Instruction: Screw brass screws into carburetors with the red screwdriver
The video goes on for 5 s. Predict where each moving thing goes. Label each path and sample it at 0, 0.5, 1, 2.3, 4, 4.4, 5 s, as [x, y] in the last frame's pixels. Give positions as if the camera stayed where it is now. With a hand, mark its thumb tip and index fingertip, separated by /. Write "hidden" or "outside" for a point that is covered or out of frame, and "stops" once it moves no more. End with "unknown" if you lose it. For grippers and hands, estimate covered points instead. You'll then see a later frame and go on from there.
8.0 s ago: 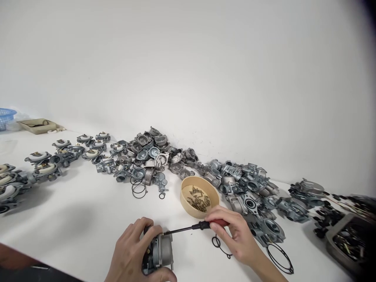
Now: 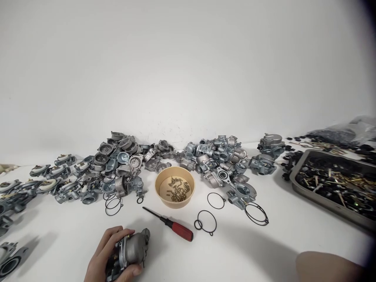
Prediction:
assembled grey carburetor: [129, 253] [129, 253] [131, 254] [279, 170] [271, 183] stops
carburetor body with white float: [9, 260] [9, 260] [9, 260] [9, 260] [9, 260] [70, 243] [142, 223]
left hand: [136, 256]/[131, 235] [135, 256]/[131, 234] [133, 269]/[132, 232] [127, 277]/outside [53, 263]/[51, 249] unknown

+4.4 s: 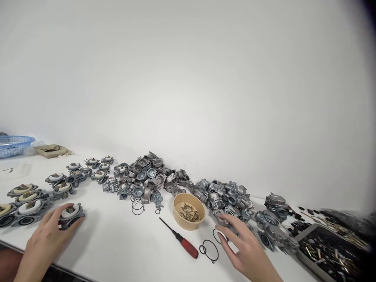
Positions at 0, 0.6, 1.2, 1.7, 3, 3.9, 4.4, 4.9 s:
carburetor body with white float: [104, 220] [156, 231] [164, 240] [163, 239] [164, 248] [165, 251] [162, 255] [163, 255]
grey metal float bowl cover: hidden hidden [179, 174] [188, 202] [168, 230] [168, 236] stops
right hand: [222, 232]/[216, 227] [175, 189]/[177, 186] [176, 180]/[180, 179] [188, 202]/[191, 196] [167, 248]/[172, 231] [192, 201]/[186, 201] [198, 206]/[191, 208] [198, 213]/[191, 217]

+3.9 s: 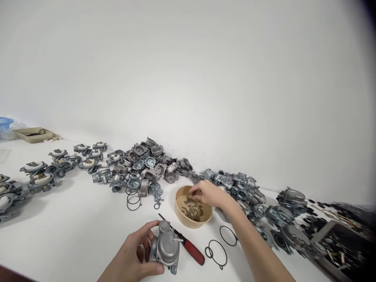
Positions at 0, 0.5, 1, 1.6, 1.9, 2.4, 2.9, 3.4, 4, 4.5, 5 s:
small brass screw: hidden hidden hidden hidden hidden [191, 201] [153, 237] [152, 241] [153, 245] [158, 255] [158, 253]
small brass screw: hidden hidden hidden hidden hidden hidden hidden hidden [182, 232] [177, 237] [179, 242]
left hand: [165, 267]/[162, 223] [158, 262]/[156, 227] unknown
right hand: [196, 195]/[189, 196] [203, 201]/[194, 203] [202, 209]/[194, 212] [201, 211]/[193, 211] [202, 209]/[191, 207] [193, 200]/[191, 203] [154, 238]/[149, 238] [156, 235]/[148, 232] [182, 232]/[182, 231] [176, 237]/[178, 241] [180, 240]/[179, 243]

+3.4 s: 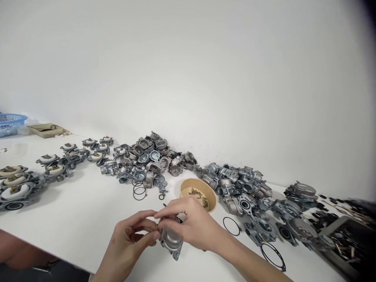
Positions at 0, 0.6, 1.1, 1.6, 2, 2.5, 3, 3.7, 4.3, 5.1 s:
small brass screw: [157, 227] [159, 231] [163, 239] [164, 238] [163, 238] hidden hidden hidden hidden hidden
small brass screw: hidden [186, 220] [181, 225] [183, 229] [183, 230] [184, 232] [185, 238] [185, 243] [185, 242] hidden
left hand: [159, 228]/[158, 215] [158, 230]/[164, 230] [162, 237]/[163, 243] [162, 236]/[165, 240] [161, 236]/[165, 241] [166, 252]/[166, 222] [169, 251]/[170, 221] [168, 251]/[171, 222] [171, 254]/[171, 223] [172, 254]/[168, 229]
right hand: [161, 221]/[154, 218] [186, 220]/[186, 219] [180, 224]/[182, 228] [184, 227]/[183, 230] [184, 228]/[184, 232] [184, 230]/[183, 234] [186, 237]/[183, 242] [186, 244]/[183, 246] [187, 241]/[185, 244] [172, 257]/[171, 221]

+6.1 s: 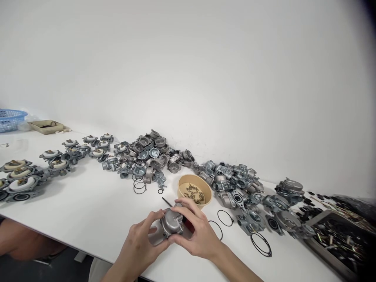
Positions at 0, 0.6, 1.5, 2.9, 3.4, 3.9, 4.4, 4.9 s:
red-handled screwdriver: [183, 222] [183, 222] [183, 222] [183, 222] [183, 222] [183, 222] [182, 219] [204, 193]
carburetor body with white float: [166, 230] [172, 228] [172, 235] [172, 236] [171, 238] [161, 227] [159, 223] [156, 224]
grey metal float bowl cover: [173, 221] [178, 218] [176, 225] [177, 229] [175, 231] [166, 221] [163, 217] [163, 218]
left hand: [170, 236]/[166, 212] [165, 226]/[171, 220] [160, 229]/[165, 233] [173, 243]/[176, 221] [178, 258]/[173, 216] [170, 238]/[164, 216] [166, 231]/[164, 209] [163, 227]/[164, 209]
right hand: [170, 239]/[170, 211] [176, 239]/[173, 207] [174, 258]/[168, 215] [183, 243]/[177, 217] [183, 238]/[175, 218] [186, 215]/[186, 212] [187, 228]/[186, 224] [214, 195]/[213, 198]

